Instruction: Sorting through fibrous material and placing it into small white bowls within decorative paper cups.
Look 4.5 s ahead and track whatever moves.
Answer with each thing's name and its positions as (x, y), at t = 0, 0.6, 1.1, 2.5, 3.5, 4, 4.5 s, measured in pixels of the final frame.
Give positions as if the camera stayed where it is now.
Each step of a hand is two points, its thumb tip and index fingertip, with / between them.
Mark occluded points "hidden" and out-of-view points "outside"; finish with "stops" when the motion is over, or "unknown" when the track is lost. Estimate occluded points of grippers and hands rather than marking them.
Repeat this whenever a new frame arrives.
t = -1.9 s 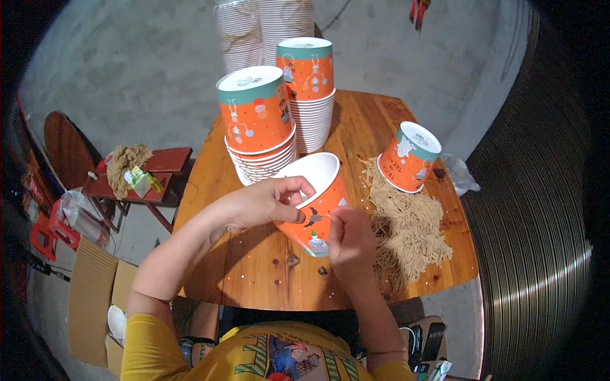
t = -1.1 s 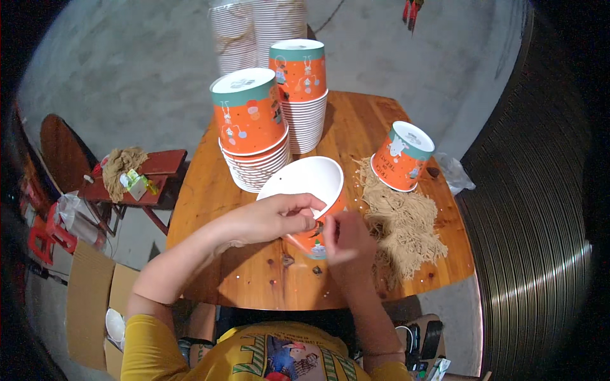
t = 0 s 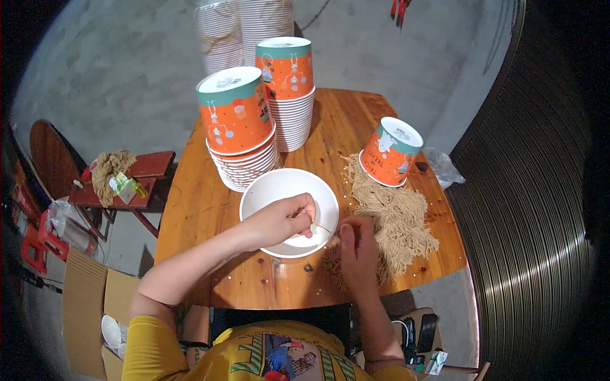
left hand: (310, 221)/(309, 222) (318, 233)/(322, 220) (318, 225)/(319, 223) (321, 230)/(326, 226) (317, 235)/(327, 216) (317, 232)/(319, 228) (323, 234)/(321, 232)
right hand: (341, 229)/(344, 221) (322, 227)/(322, 226) (339, 219)/(333, 221) (318, 242)/(325, 236) (328, 231)/(333, 229) (323, 237)/(332, 234) (332, 236)/(333, 233)

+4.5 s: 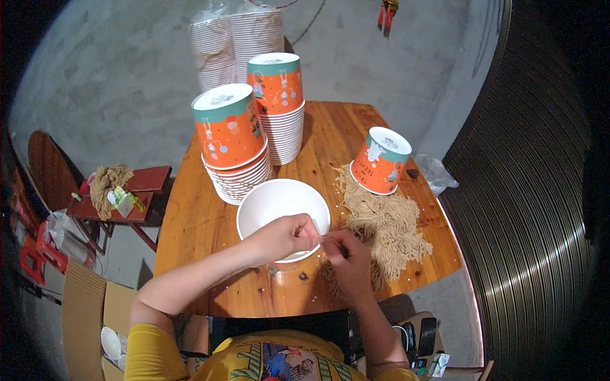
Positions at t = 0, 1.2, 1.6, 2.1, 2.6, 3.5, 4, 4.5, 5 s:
left hand: (315, 243)/(314, 241) (317, 241)/(314, 240) (316, 241)/(314, 240) (317, 241)/(314, 239) (319, 241)/(316, 239) (317, 241)/(312, 240) (318, 237)/(315, 232) (322, 237)/(320, 224) (324, 236)/(321, 225)
right hand: (324, 244)/(325, 241) (327, 239)/(331, 237) (337, 237)/(339, 236) (329, 255)/(331, 244) (331, 246)/(336, 240) (329, 245)/(331, 241) (328, 243)/(333, 238) (330, 244)/(335, 236) (329, 237)/(331, 236)

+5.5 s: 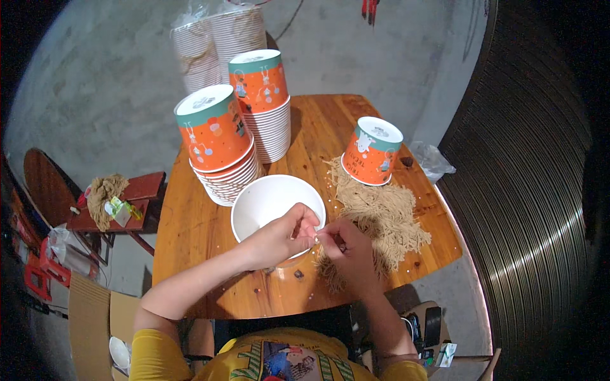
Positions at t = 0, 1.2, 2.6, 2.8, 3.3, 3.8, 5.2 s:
left hand: (314, 238)/(311, 227) (307, 245)/(305, 243) (304, 242)/(306, 238) (309, 242)/(311, 237) (310, 239)/(308, 232) (309, 239)/(310, 231) (297, 260)/(288, 246)

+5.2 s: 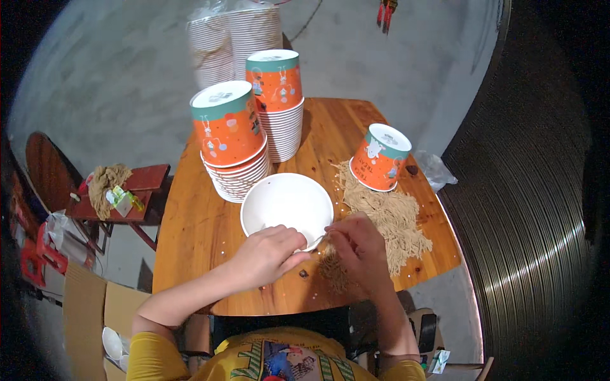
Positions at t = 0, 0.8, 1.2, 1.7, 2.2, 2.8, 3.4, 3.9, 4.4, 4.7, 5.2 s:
orange paper bucket with white interior: (287, 215) (286, 214) (286, 215) (293, 228) (290, 231) (284, 235) (269, 226) (249, 232) stops
piece of tan twine: (321, 238) (313, 232) (311, 231) (290, 240) (288, 236) (278, 231) (281, 218) (277, 216) (297, 225) (306, 237) (306, 244)
left hand: (305, 259)/(298, 245) (308, 242)/(302, 242) (299, 244)/(296, 243) (282, 254)/(274, 248) (279, 263)/(269, 263) (251, 259)/(247, 254) (213, 243)/(224, 236) (201, 223)/(211, 209) (300, 245)/(310, 257) (303, 236)/(291, 232) (295, 245)/(283, 239)
right hand: (335, 234)/(334, 230) (319, 237)/(320, 230) (322, 232)/(322, 231) (297, 239)/(298, 233) (300, 225)/(301, 222) (305, 216)/(309, 215) (360, 202)/(352, 196) (357, 217)/(352, 215) (323, 228)/(319, 222) (324, 222)/(321, 211) (313, 242)/(312, 243)

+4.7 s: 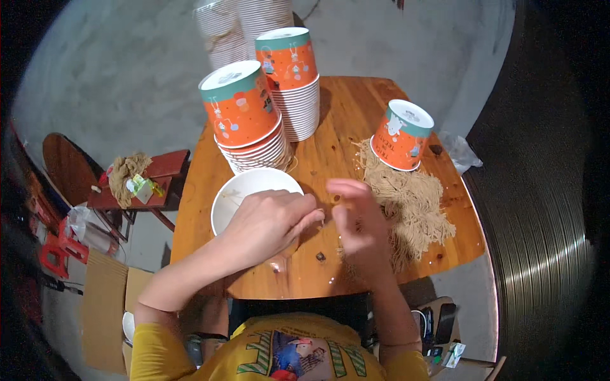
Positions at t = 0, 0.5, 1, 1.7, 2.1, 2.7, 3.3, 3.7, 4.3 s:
orange paper bucket with white interior: (258, 213) (258, 213) (258, 213) (258, 213) (260, 212) (262, 212) (266, 212) (270, 217) (276, 213)
piece of tan twine: (319, 218) (320, 226) (302, 222) (301, 217) (299, 216) (299, 212) (259, 198) (323, 222) (289, 199)
left hand: (316, 217)/(304, 213) (309, 227)/(296, 221) (286, 245)/(289, 224) (287, 243)/(292, 224) (290, 231)/(290, 229) (285, 210)/(284, 214) (306, 224)/(306, 209) (311, 225)/(313, 225) (324, 227)/(329, 227)
right hand: (338, 202)/(335, 191) (327, 224)/(327, 225) (308, 238)/(316, 234) (301, 235)/(310, 230) (300, 233)/(308, 230) (309, 229)/(311, 221) (306, 215)/(307, 211) (329, 196)/(328, 198) (315, 199)/(313, 194)

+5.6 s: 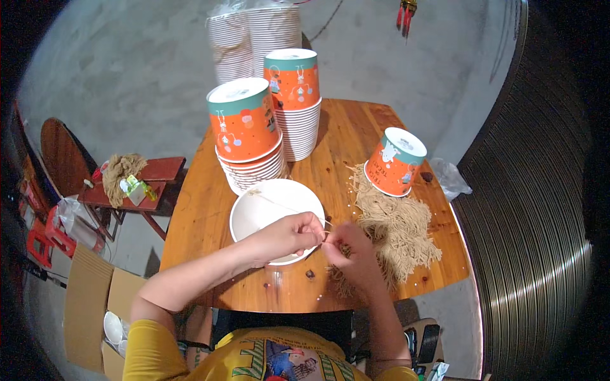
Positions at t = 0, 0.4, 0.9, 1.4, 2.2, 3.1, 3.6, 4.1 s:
piece of tan twine: (321, 221) (325, 232) (317, 238) stops
left hand: (321, 240)/(319, 239) (318, 239)/(320, 236) (311, 241)/(314, 232) (311, 249)/(316, 235) (308, 243)/(304, 238) (308, 248)/(307, 231) (311, 248)/(310, 230) (313, 248)/(310, 229)
right hand: (326, 244)/(332, 243) (316, 253)/(318, 249) (324, 251)/(324, 242) (318, 243)/(324, 242) (317, 244)/(324, 246) (320, 244)/(322, 241) (327, 249)/(326, 247) (326, 247)/(325, 243)

